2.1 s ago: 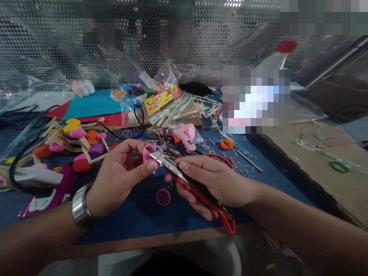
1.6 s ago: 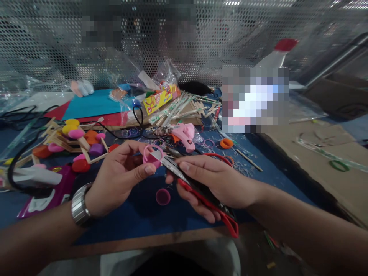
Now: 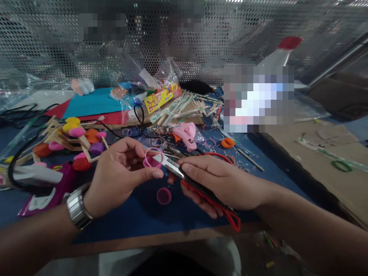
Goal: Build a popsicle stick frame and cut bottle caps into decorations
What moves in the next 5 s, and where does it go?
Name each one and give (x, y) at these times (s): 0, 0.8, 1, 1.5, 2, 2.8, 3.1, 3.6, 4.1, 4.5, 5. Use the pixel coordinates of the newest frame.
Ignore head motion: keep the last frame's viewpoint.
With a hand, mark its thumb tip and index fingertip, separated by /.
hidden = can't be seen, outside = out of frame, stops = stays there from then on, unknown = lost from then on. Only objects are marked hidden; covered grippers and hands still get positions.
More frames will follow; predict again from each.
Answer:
red and black utility knife: (197, 187) (198, 188) (200, 186) (203, 185) (193, 156) (186, 159) (186, 156) (189, 161) (190, 166) stops
pink bottle cap: (154, 160) (156, 161) (153, 157) (152, 157) (155, 160) (164, 180) (165, 177) (154, 157) (151, 156) (151, 157) (156, 162)
left hand: (166, 175)/(143, 158) (167, 174)/(143, 158) (166, 167)/(141, 155) (167, 167)/(140, 155) (155, 149)/(159, 151) (177, 172)/(161, 189) (175, 169)/(163, 184) (161, 158)/(154, 163) (165, 168)/(157, 147) (167, 171)/(160, 147) (168, 173)/(158, 157)
right hand: (177, 165)/(170, 184) (175, 164)/(168, 182) (176, 164)/(171, 181) (177, 163)/(172, 180) (177, 164)/(177, 160) (169, 175)/(177, 174) (173, 168)/(178, 171) (187, 170)/(169, 163) (175, 175)/(164, 155) (174, 173)/(163, 149) (173, 173)/(161, 152)

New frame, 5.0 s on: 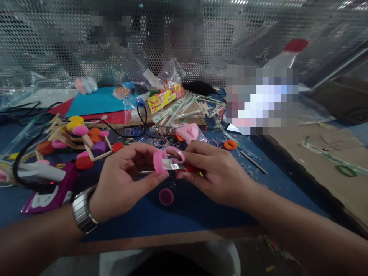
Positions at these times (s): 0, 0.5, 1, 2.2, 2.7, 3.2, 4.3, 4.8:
red and black utility knife: (191, 168) (193, 172) (194, 191) (197, 165) (190, 173) stops
pink bottle cap: (160, 162) (146, 180) (158, 177) (152, 162) (157, 168) (155, 170) (158, 173) (157, 173)
left hand: (171, 173)/(162, 157) (157, 145)/(154, 148) (181, 195)/(170, 157) (164, 178)/(151, 154) (171, 190)/(156, 161) (172, 189)/(157, 162) (174, 188)/(160, 166) (173, 192)/(159, 167)
right hand: (176, 173)/(164, 152) (172, 177)/(166, 159) (178, 184)/(171, 186) (205, 177)/(175, 162) (179, 185)/(170, 167) (178, 185)/(169, 171) stops

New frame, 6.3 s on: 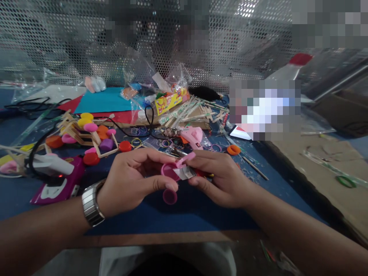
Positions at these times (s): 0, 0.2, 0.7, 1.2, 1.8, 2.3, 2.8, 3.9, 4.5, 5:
red and black utility knife: (198, 172) (199, 172) (198, 171) (205, 166) (216, 186) (213, 192) (209, 165) (198, 171) (201, 176) (198, 179)
pink bottle cap: (170, 172) (170, 171) (172, 167) (172, 164) (174, 175) (147, 146) (166, 177) hidden (155, 181) (155, 181)
orange bottle cap: hidden hidden hidden (186, 170) (186, 170) (186, 170) (186, 170) hidden (184, 173) (170, 174)
pink bottle cap ring: hidden hidden hidden hidden (189, 180) (188, 170) hidden hidden hidden hidden
left hand: (183, 187)/(178, 162) (184, 188)/(178, 163) (183, 173)/(180, 163) (177, 160)/(180, 162) (182, 171)/(184, 175) (160, 146)/(158, 144) (176, 183)/(173, 180) (168, 181)/(170, 181) (176, 175)/(174, 160) (171, 170)/(176, 172)
right hand: (188, 181)/(178, 169) (187, 182)/(176, 167) (189, 179)/(178, 165) (183, 183)/(180, 157) (191, 185)/(196, 193) (188, 183)/(201, 194) (193, 161)/(188, 168) (193, 167)/(176, 166) (195, 174)/(174, 167) (181, 180)/(177, 173)

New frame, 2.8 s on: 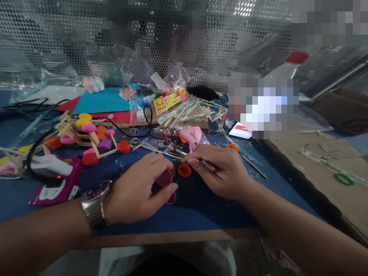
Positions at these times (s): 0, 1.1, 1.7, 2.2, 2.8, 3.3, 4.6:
red and black utility knife: (207, 165) (197, 171) (200, 176) (197, 179) (195, 164) (194, 161) (182, 172)
pink bottle cap: (164, 177) hidden (154, 182) stops
orange bottle cap: (185, 169) hidden (182, 173) (169, 174) (154, 155) (156, 152) (148, 168)
left hand: (175, 184)/(172, 181) (167, 181)/(169, 181) (175, 175)/(173, 160) (169, 170)/(175, 172) (164, 152)/(164, 151) (170, 159)/(167, 145) (168, 171)/(163, 171)
right hand: (191, 161)/(186, 168) (191, 167)/(175, 166) (194, 174)/(173, 168) (180, 180)/(175, 173) (180, 176)/(176, 154) (187, 162)/(176, 154) (185, 172)/(166, 166)

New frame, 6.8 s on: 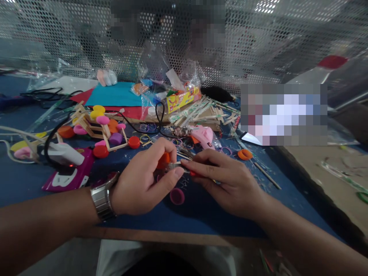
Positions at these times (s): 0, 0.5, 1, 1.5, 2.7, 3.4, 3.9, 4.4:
orange bottle cap: (164, 160) (167, 159) (164, 161) (160, 162) (163, 158) (161, 153) (166, 149) (161, 149)
left hand: (180, 169)/(176, 166) (179, 168)/(176, 162) (180, 167)/(175, 164) (181, 168)/(172, 166) (189, 174)/(175, 159) (177, 147)/(176, 162) (179, 147)/(177, 146) (169, 140)/(172, 156)
right hand: (195, 173)/(175, 165) (195, 173)/(178, 161) (196, 173)/(179, 162) (198, 172)/(181, 162) (192, 173)/(187, 178) unknown

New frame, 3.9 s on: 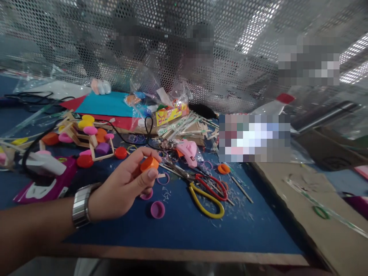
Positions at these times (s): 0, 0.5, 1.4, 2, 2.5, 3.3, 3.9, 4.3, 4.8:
red and black utility knife: hidden hidden (183, 201) (182, 204) (182, 203) (177, 188) (182, 199) (193, 211) (196, 211)
left hand: (160, 166)/(161, 163) (151, 160)/(155, 172) (159, 165)/(162, 162) (156, 158)/(162, 161) (157, 158)/(161, 161) (165, 170)/(164, 162) (169, 164)/(165, 167) (167, 163)/(167, 164) (165, 164)/(168, 163)

